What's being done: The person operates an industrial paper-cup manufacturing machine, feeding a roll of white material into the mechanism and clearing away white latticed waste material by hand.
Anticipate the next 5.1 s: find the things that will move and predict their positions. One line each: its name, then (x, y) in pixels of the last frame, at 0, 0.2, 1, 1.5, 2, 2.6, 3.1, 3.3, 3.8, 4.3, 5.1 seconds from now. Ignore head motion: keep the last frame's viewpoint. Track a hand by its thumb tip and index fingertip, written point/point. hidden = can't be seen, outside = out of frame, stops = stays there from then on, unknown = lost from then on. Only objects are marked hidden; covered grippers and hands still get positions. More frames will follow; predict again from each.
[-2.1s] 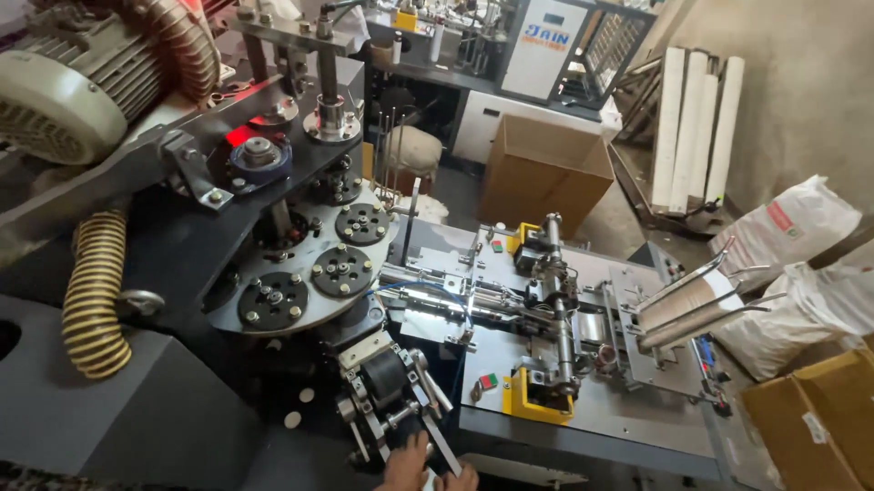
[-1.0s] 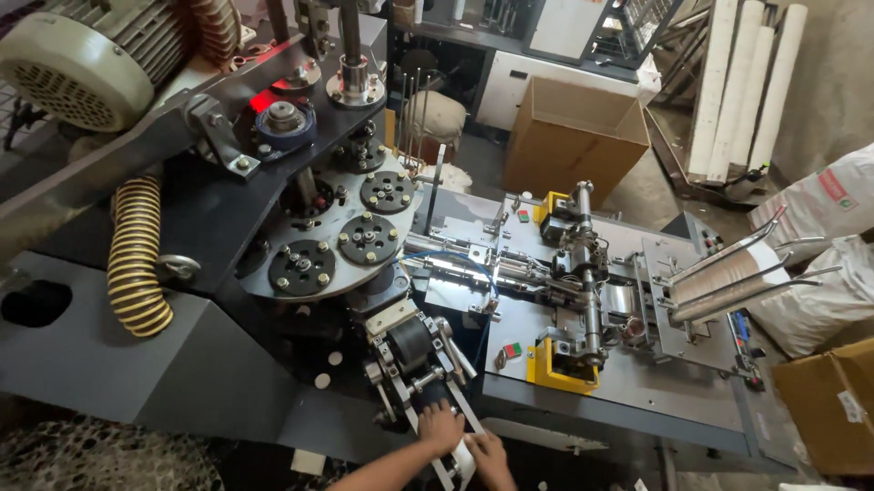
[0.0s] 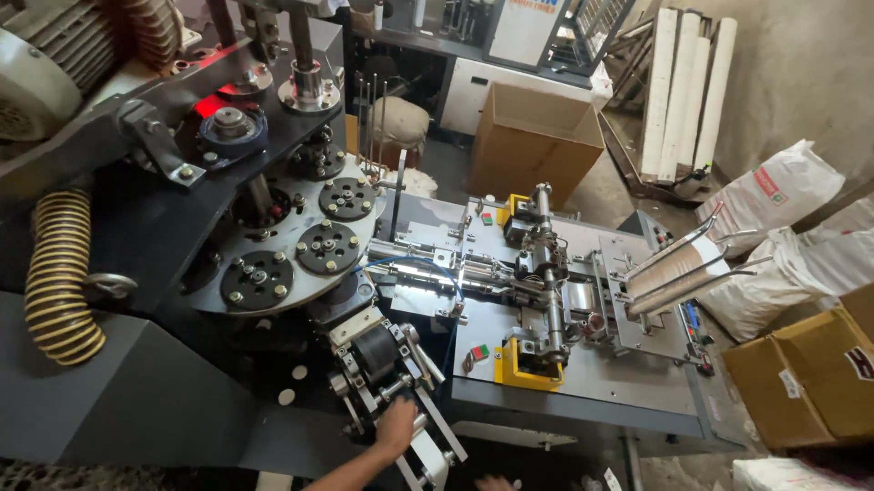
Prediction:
white paper strip: (427, 451) (420, 427) (409, 412) (412, 412) (408, 405) (403, 402) (398, 396) (396, 392) (398, 401) stops
black feed roller: (377, 351) (377, 351) (377, 351) (377, 351) (377, 351) (377, 351) (377, 351) (377, 351) (389, 357) stops
left hand: (414, 410)/(411, 412) (421, 405)/(416, 405) (412, 389)/(404, 379) (403, 391)/(405, 383) (404, 390)/(398, 391) (403, 393)/(395, 385) (397, 431)/(394, 391) (393, 407)/(388, 387) (399, 376)/(382, 333) (398, 376)/(389, 329) (392, 377)/(390, 328)

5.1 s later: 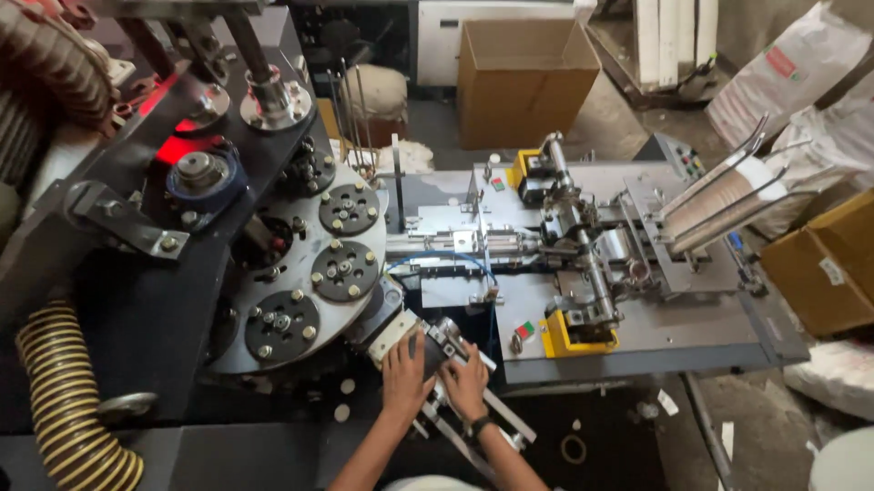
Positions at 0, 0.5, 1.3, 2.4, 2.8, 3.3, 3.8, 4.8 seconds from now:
black feed roller: (427, 355) (425, 351) (425, 357) (421, 355) (420, 350) (408, 358) (408, 365) (414, 360)
left hand: (434, 377)/(421, 329) (432, 370)/(445, 349) (438, 373)/(412, 333) (435, 379)/(404, 338) (435, 371)/(403, 332) (403, 382)/(385, 317) (387, 351)/(372, 342) (386, 353)/(376, 345)
right hand: (441, 371)/(445, 364) (439, 374)/(443, 365) (466, 372)/(462, 368) (485, 396)/(482, 389) (482, 388)/(484, 379) (421, 377)/(394, 333) (418, 388)/(390, 342) (428, 389)/(396, 345)

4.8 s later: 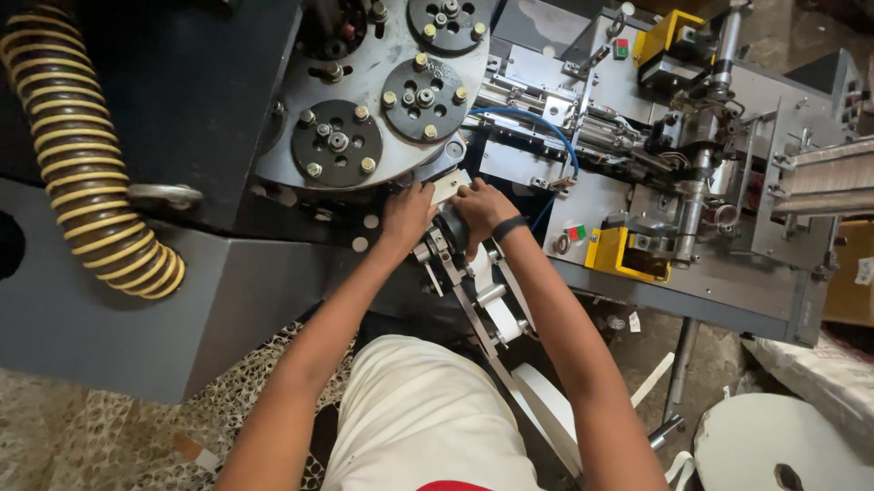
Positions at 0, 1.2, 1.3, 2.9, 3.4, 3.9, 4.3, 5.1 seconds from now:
left hand: (436, 206)/(428, 195) (424, 199)/(424, 175) (426, 201)/(425, 178) (456, 169)/(430, 157) (451, 175)/(441, 157) (437, 184)/(428, 164) (421, 199)/(417, 183) (418, 203)/(416, 183)

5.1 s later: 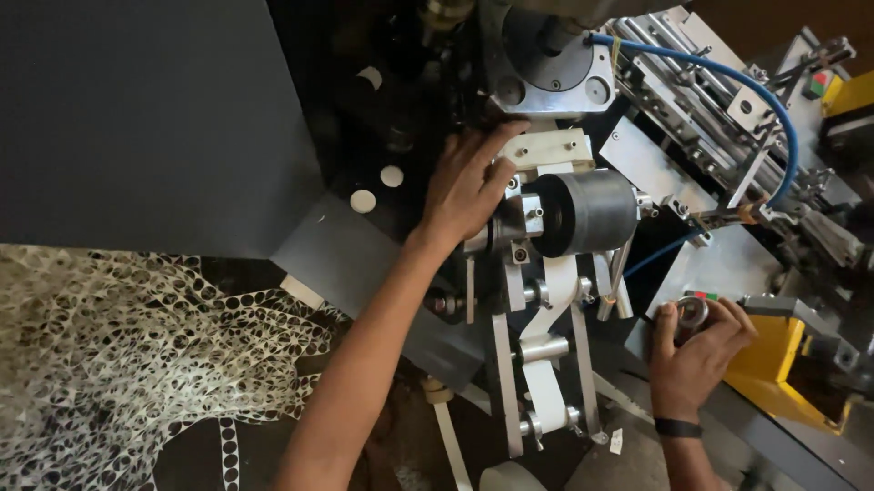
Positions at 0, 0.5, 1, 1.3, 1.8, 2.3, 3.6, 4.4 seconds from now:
metal lever handle: (620, 295) (620, 295) (625, 288) (635, 285) (640, 281) (682, 203) (668, 165) hidden
left hand: (508, 162)/(521, 123) (508, 164)/(522, 126) (512, 165)/(524, 129) (513, 162)/(522, 126) (512, 161)/(528, 128) (511, 160)/(529, 129) (527, 162)/(533, 125) (550, 144)/(552, 108)
right hand: (667, 304)/(708, 307) (662, 307)/(712, 299) (615, 293)/(619, 273) (622, 288)/(631, 267) (656, 295)/(644, 265) (683, 198)/(674, 198) (694, 160)/(668, 179) (708, 158)/(685, 150)

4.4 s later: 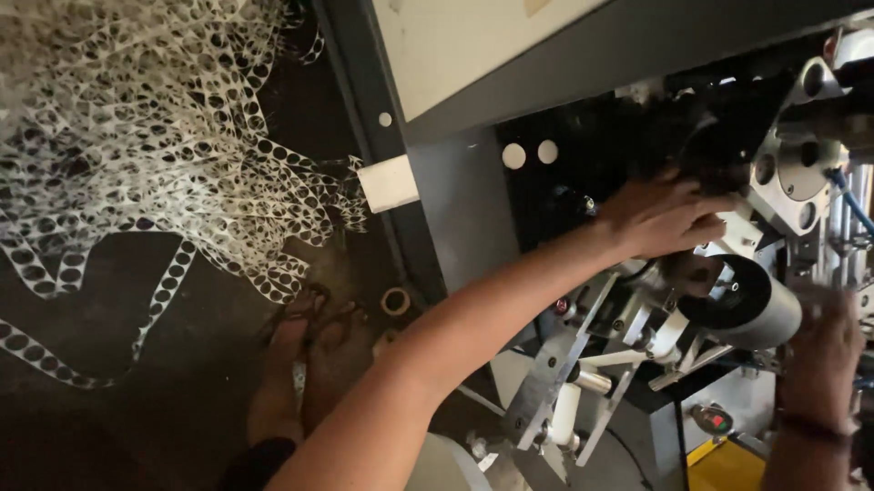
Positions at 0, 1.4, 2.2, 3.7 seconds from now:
metal lever handle: hidden (754, 363) (765, 268) hidden
left hand: (723, 229)/(742, 202) (700, 225)/(723, 200) (695, 226)/(729, 209) (714, 228)/(732, 197)
right hand: (828, 322)/(804, 303) (784, 393)/(759, 348) (819, 276)/(776, 264) (824, 313)/(793, 304)

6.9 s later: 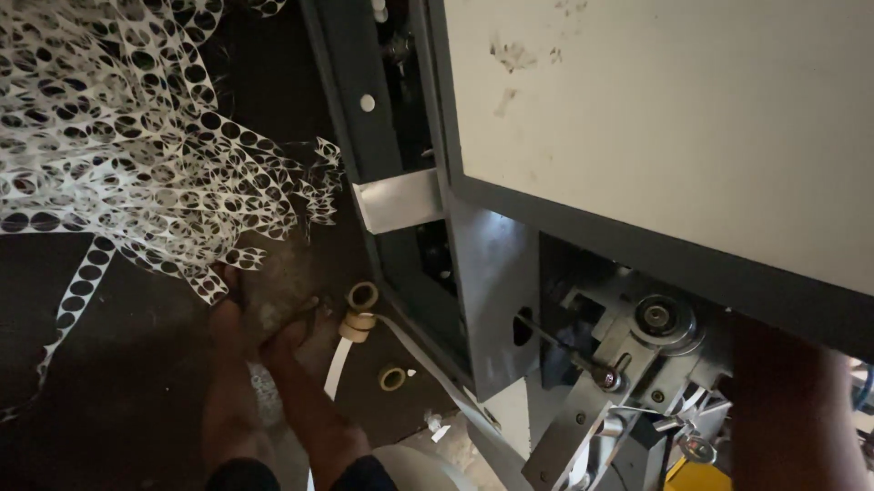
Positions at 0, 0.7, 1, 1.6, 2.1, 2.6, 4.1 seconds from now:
metal lever handle: hidden hidden outside (802, 349) (826, 353) (821, 348) (829, 347)
right hand: (599, 274)/(604, 252) (698, 281)/(702, 261) outside (840, 349)/(812, 335) (860, 353)/(819, 345) (852, 342)/(823, 335) (864, 348)/(823, 338)

